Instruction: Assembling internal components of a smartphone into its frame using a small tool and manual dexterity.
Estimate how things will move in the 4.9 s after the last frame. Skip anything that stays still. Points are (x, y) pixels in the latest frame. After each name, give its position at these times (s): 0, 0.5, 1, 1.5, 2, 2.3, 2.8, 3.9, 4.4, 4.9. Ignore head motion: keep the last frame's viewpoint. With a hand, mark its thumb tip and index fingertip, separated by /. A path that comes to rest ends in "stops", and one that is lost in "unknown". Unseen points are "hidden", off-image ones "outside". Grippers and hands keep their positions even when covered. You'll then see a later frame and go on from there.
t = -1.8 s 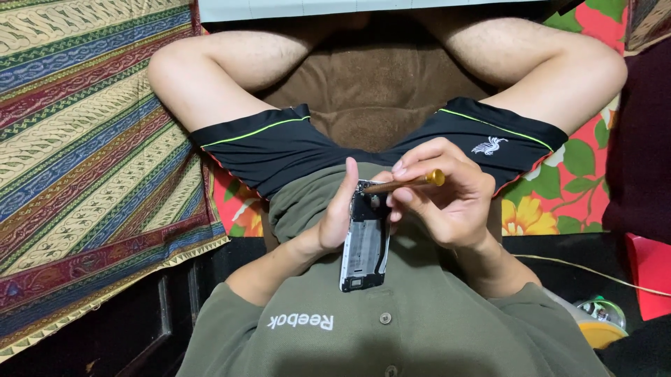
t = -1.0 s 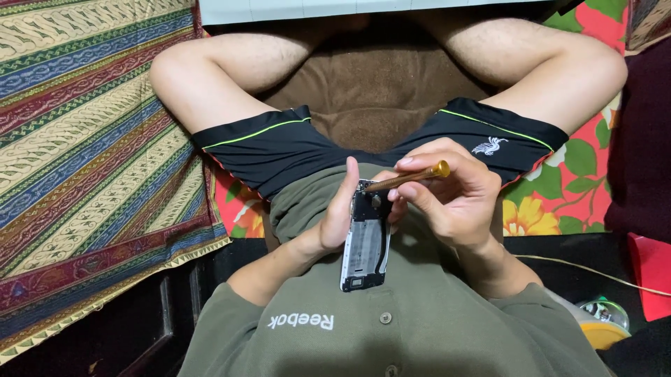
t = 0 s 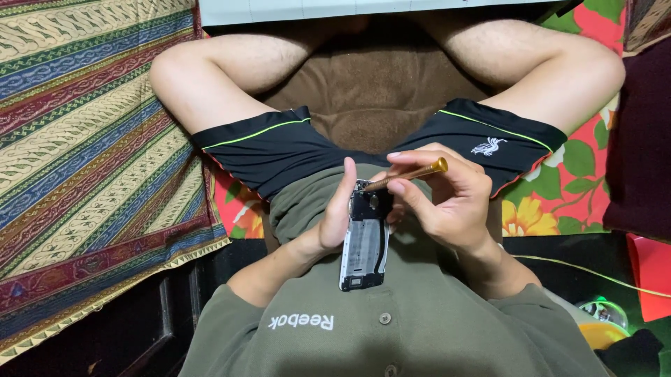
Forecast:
opened smartphone frame: (365, 236) (365, 236) (365, 235) (365, 235) (364, 234) (352, 216) (355, 215) (357, 219) (354, 209) (327, 126)
gold precision screwdriver: (405, 176) (407, 172) (407, 171) (407, 170) (409, 167) (419, 155) (421, 149) (418, 152) (437, 123) (346, 79)
black motherboard cover plate: (370, 203) (368, 203) (368, 203) (368, 202) (367, 201) (353, 185) (354, 183) (356, 187) (351, 177) (324, 99)
left hand: (338, 158)/(403, 172) (340, 157)/(389, 178) (341, 157)/(382, 184) (340, 157)/(380, 184) (340, 159)/(384, 181) (344, 162)/(378, 157) (362, 170)/(376, 166) (362, 166)/(368, 176) (358, 156)/(364, 165) (331, 78)/(332, 85)
right hand: (387, 183)/(390, 161) (378, 187)/(379, 160) (379, 186)/(380, 161) (382, 185)/(384, 160) (385, 180)/(388, 157) (396, 167)/(406, 144) (397, 157)/(409, 141) (391, 162)/(401, 147) (417, 129)/(409, 120) (343, 84)/(342, 86)

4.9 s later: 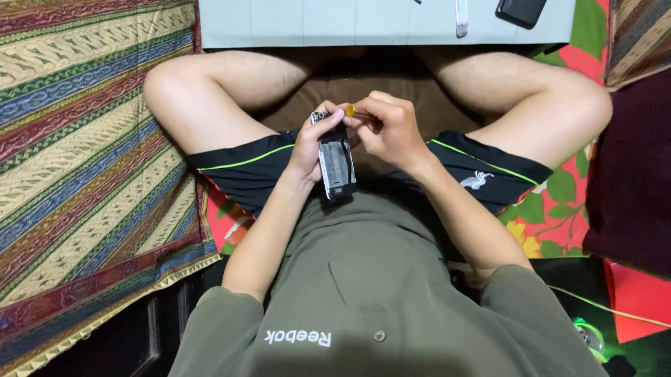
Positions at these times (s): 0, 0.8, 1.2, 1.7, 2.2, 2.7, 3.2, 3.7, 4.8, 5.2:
opened smartphone frame: (334, 157) (339, 101) (338, 95) (336, 96) (337, 101) (333, 89) (329, 53) outside outside outside
gold precision screwdriver: (356, 114) (357, 56) (377, 40) outside outside outside outside outside outside outside
black motherboard cover plate: (332, 130) (338, 78) (338, 74) (334, 75) (335, 80) (332, 65) (326, 28) outside stops
left hand: (340, 111)/(340, 116) (346, 63)/(344, 66) (342, 51)/(354, 52) (331, 55)/(346, 58) (334, 60)/(349, 63) (311, 37)/(348, 44) outside outside outside outside
right hand: (353, 118)/(353, 121) (357, 60)/(353, 55) (361, 46)/(362, 43) outside outside outside outside (361, 4)/outside outside outside

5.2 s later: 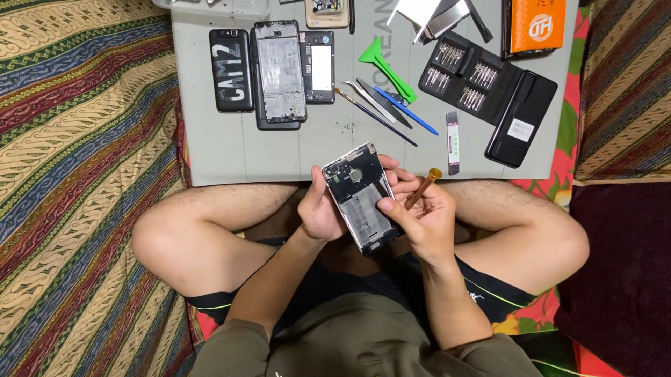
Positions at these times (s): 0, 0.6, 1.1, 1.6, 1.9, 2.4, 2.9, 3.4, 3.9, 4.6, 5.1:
opened smartphone frame: (363, 199) (344, 177) (310, 157) (310, 157) (312, 158) (310, 157) (314, 157) (315, 156) (316, 157) (315, 157) (321, 178)
gold precision screwdriver: (420, 191) (417, 174) (384, 141) (383, 130) (382, 132) (395, 121) (384, 119) (384, 120) (390, 108) (366, 128) (366, 128)
black motherboard cover plate: (353, 173) (334, 149) (294, 132) (297, 132) (300, 132) (299, 132) (303, 132) (305, 131) (305, 132) (305, 131) (312, 152)
left hand: (309, 166)/(393, 157) (296, 141)/(375, 142) (256, 132)/(325, 116) (261, 131)/(325, 117) (263, 131)/(328, 118) (263, 130)/(328, 119) (269, 129)/(331, 120) (271, 127)/(333, 119) (271, 127)/(334, 120) (270, 128)/(334, 120) (276, 147)/(341, 142)
right hand: (378, 202)/(390, 189) (404, 172)/(384, 172) (385, 144)/(386, 139) (385, 131)/(385, 131) (384, 136)/(387, 136) (398, 125)/(398, 122) (387, 119)/(388, 117) (387, 117)/(389, 118) (390, 109)/(391, 110) (436, 135)/(439, 135) (455, 165)/(466, 160)

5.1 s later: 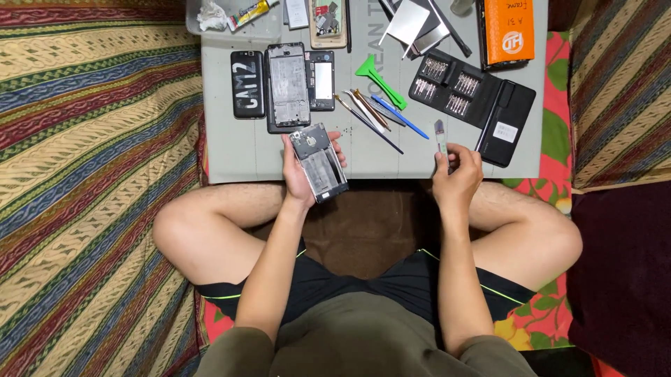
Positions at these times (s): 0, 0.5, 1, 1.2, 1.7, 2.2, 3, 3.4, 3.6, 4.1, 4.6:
opened smartphone frame: (319, 163) (326, 213) (325, 230) (325, 234) (327, 251) (335, 256) (341, 265) (341, 258) (341, 258) (342, 269) (342, 279)
flat metal pry tool: (442, 147) (379, 212) (351, 254) (350, 262) (351, 285) (362, 302) (376, 311) (379, 307) (381, 313) (385, 315) (390, 334)
black motherboard cover plate: (310, 140) (318, 190) (317, 207) (315, 211) (318, 228) (327, 232) (339, 241) (340, 234) (341, 235) (343, 246) (342, 256)
left hand: (279, 135)/(336, 132) (285, 184)/(343, 181) (280, 204)/(344, 197) (280, 210)/(342, 200) (281, 229)/(344, 216) (287, 234)/(354, 220) (300, 235)/(373, 232) (308, 224)/(362, 221) (312, 224)/(362, 225) (313, 232)/(360, 237) (299, 237)/(373, 251)
right hand: (437, 155)/(447, 149) (379, 214)/(382, 193) (347, 248)/(347, 236) (346, 252)/(346, 240) (348, 268)/(348, 256) (356, 277)/(358, 263) (364, 270)/(370, 261) (368, 267)/(372, 256) (364, 272)/(370, 259) (366, 273)/(372, 262) (370, 290)/(376, 280)

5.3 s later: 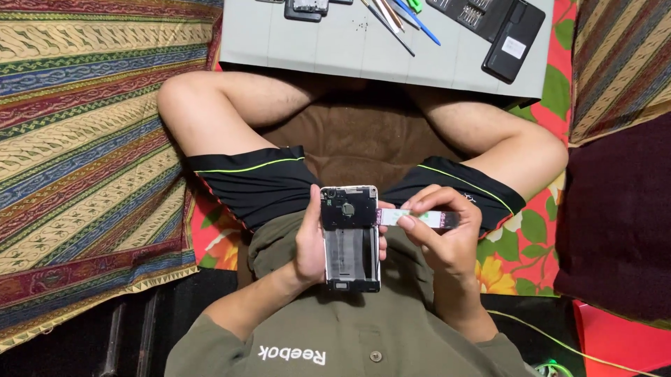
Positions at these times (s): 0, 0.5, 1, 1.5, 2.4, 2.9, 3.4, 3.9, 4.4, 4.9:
opened smartphone frame: (350, 239) (355, 245) (352, 242) (352, 242) (355, 244) (351, 229) (353, 219) (347, 214) stops
flat metal pry tool: (416, 218) (422, 213) (417, 214) (413, 213) (413, 210) (419, 189) (382, 180) (395, 181) (406, 172) (401, 174)
black motherboard cover plate: (348, 208) (353, 209) (347, 208) (345, 205) (347, 207) (342, 195) (348, 191) (366, 178) (418, 148) (411, 152)
left hand: (311, 185)/(383, 205) (317, 186)/(387, 213) (310, 187)/(385, 211) (311, 187)/(387, 210) (314, 188)/(383, 216) (314, 179)/(381, 196) (318, 178)/(375, 182) (308, 172)/(367, 180) (307, 167)/(371, 181) (308, 165)/(372, 179)
right hand: (404, 218)/(419, 213) (412, 220)/(428, 215) (410, 225)/(428, 223) (409, 225)/(430, 224) (415, 222)/(433, 226) (437, 193)/(449, 170) (357, 209)/(369, 161) (370, 203)/(382, 161) (449, 155)/(402, 151) (434, 165)/(397, 151)

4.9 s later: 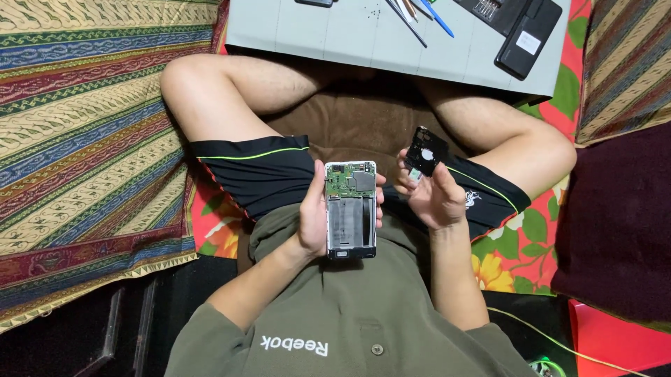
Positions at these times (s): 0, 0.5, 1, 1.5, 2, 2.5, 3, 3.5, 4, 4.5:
opened smartphone frame: (351, 209) (350, 209) (351, 210) (351, 209) (349, 207) (346, 201) (334, 196) stops
flat metal pry tool: (415, 174) (447, 123) (470, 62) (470, 60) (484, 48) (486, 53) stops
black motherboard cover plate: (427, 152) (426, 101) (455, 52) (454, 45) stops
left hand: (315, 161)/(379, 178) (312, 159)/(377, 175) (317, 158)/(381, 176) (317, 159)/(381, 176) (313, 159)/(379, 174) (303, 160)/(370, 164) (285, 172)/(349, 154) (292, 192)/(347, 159) (296, 196)/(350, 162) (303, 195)/(349, 161)
right hand: (442, 165)/(405, 149) (417, 118)/(440, 100) (454, 72)/(468, 61) (459, 61)/(470, 53) (479, 61)/(482, 52) (455, 66)/(461, 56) (353, 190)/(352, 189) stops

